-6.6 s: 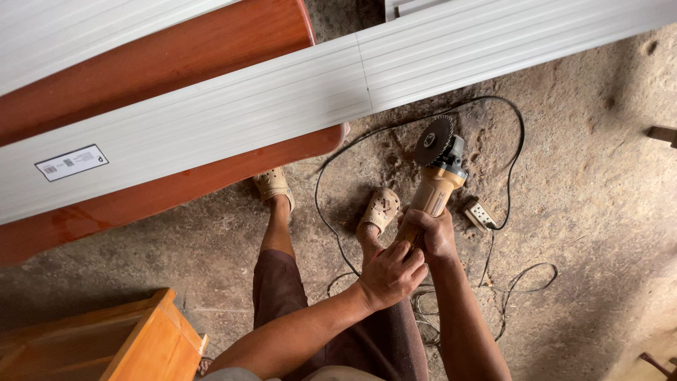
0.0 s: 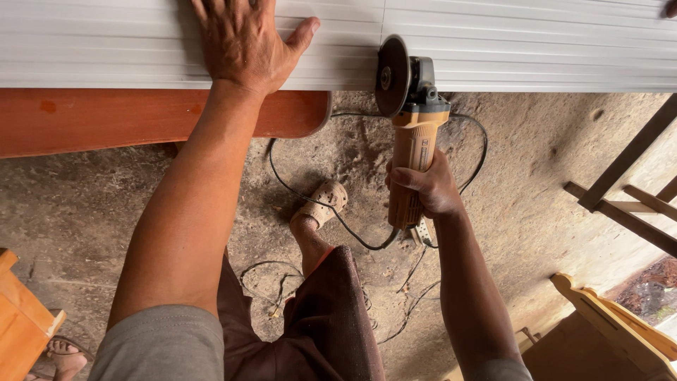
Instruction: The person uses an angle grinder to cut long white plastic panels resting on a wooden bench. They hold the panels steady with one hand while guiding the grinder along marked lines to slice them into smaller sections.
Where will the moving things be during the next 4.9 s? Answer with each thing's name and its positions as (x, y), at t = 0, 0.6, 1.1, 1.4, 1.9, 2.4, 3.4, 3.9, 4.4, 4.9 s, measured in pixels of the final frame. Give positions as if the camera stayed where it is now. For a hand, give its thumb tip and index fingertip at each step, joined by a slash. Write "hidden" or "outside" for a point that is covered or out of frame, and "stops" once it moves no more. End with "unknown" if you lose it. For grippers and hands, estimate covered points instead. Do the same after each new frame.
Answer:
yellow angle grinder: (414, 135) (414, 133) (414, 129) (413, 129) (412, 125) (412, 121) (411, 117) (411, 115) stops
long white ribbed plastic panel: (159, 37) (156, 39) (154, 39) (152, 39) (146, 38) (141, 37) (140, 37) (135, 38) stops
left hand: (316, 23)/outside (317, 29)/outside (317, 27)/outside (315, 27)/outside (314, 35)/outside (316, 39)/outside (316, 42)/outside (316, 44)/outside stops
right hand: (392, 174)/(398, 156) (390, 169)/(397, 154) (391, 167)/(397, 153) (391, 166)/(397, 151) (389, 163)/(396, 148) (389, 158)/(396, 143) (388, 155)/(396, 142) (388, 153)/(396, 137) stops

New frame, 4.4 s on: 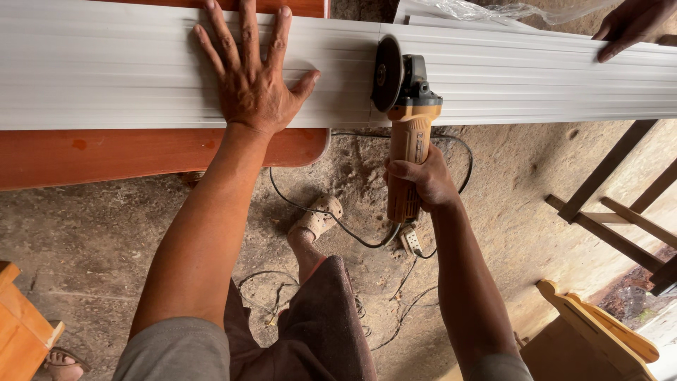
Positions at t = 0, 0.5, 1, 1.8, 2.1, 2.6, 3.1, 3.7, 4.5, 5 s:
yellow angle grinder: (409, 131) (410, 128) (410, 126) (412, 119) (410, 118) (454, 183) (442, 235) (429, 257) (399, 251) (391, 247)
long white ribbed plastic panel: (159, 68) (158, 69) (156, 70) (155, 74) (152, 76) (103, 100) (72, 131) (84, 147) (25, 152) hidden
left hand: (322, 70)/(286, 8) (321, 73)/(286, 10) (321, 74)/(288, 11) (321, 78)/(287, 17) (320, 79)/(288, 18) (316, 138)/(311, 123) (401, 311)/(399, 308) (165, 197)/(158, 108) (134, 164)/(145, 39) (95, 101)/outside
right hand: (388, 166)/(394, 153) (389, 164)/(394, 153) (389, 162)/(395, 149) (390, 156)/(395, 146) (390, 153)/(395, 143) (431, 206)/(428, 191) (425, 246)/(412, 241) (420, 264)/(411, 255) (388, 255)/(378, 249) (380, 249)/(366, 245)

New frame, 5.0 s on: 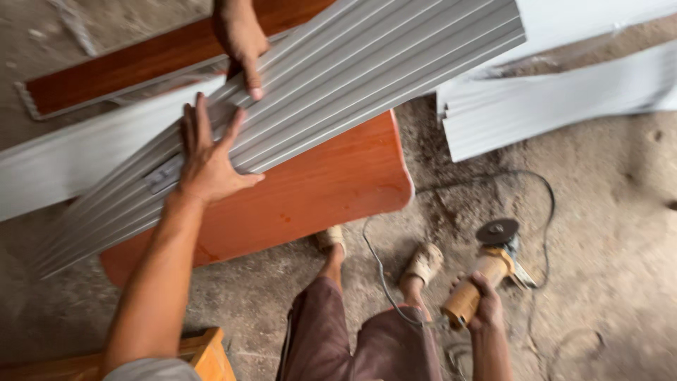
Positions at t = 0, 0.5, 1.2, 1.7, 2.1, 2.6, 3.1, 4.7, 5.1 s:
yellow angle grinder: (487, 272) (492, 272) (473, 278) (479, 288) (472, 290) (473, 287) (480, 280) (500, 242) (497, 226)
long white ribbed plastic panel: (217, 143) (189, 120) (262, 22) (262, 22) (262, 22) (262, 22) (262, 22) hidden hidden
long white ribbed plastic panel: (116, 143) (116, 143) (225, 117) (271, 107) (282, 97) (282, 140) (284, 178) (269, 162) (277, 167)
left hand: (258, 182)/(245, 110) (194, 170)/(198, 133) (236, 154)/(215, 110) (296, 139)/(292, 70) (288, 138)/(296, 71) (285, 173)/(299, 112) (292, 216)/(303, 164) (302, 190)/(311, 135) (393, 232)/(388, 244)
right hand: (475, 275)/(462, 275) (444, 250)/(430, 255) (465, 280)/(451, 280) (469, 293)/(454, 292) (462, 292)/(453, 292) (464, 292)/(453, 291) (469, 290)/(463, 287) (491, 267)/(482, 249) (483, 248)/(481, 235)

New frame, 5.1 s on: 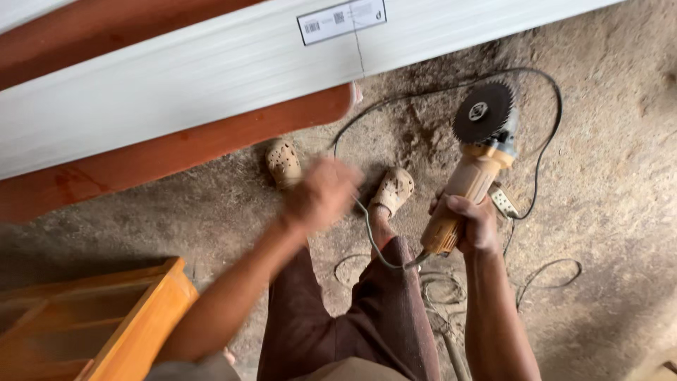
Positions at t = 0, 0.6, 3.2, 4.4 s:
yellow angle grinder: (471, 175) (453, 160) (413, 137) (413, 134)
long white ribbed plastic panel: (148, 93) (148, 93) (204, 95) (207, 99)
left hand: (343, 179)/(337, 193) (434, 252)/(433, 246) (310, 42)/(294, 68) (312, 44)/(297, 71)
right hand: (449, 202)/(451, 184) (428, 184)/(428, 177) (394, 176)/(405, 160) (394, 173)/(406, 159)

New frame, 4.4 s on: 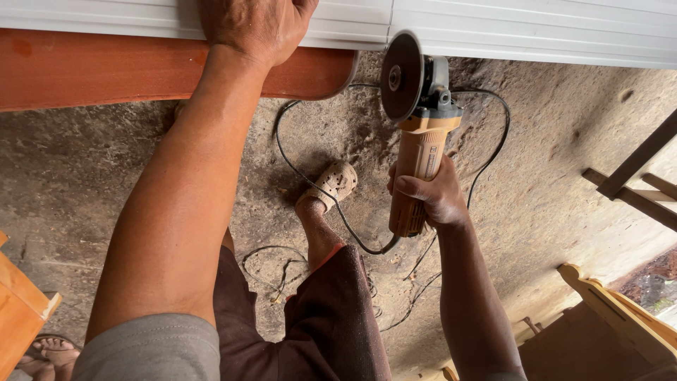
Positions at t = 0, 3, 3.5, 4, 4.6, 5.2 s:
yellow angle grinder: (421, 141) (421, 128) (421, 126) (420, 122) (419, 120) (418, 116)
long white ribbed plastic panel: (159, 16) hidden hidden outside stops
right hand: (396, 183)/(399, 163) (395, 171)/(400, 152) (396, 167)/(401, 146) (394, 164)/(400, 144) stops

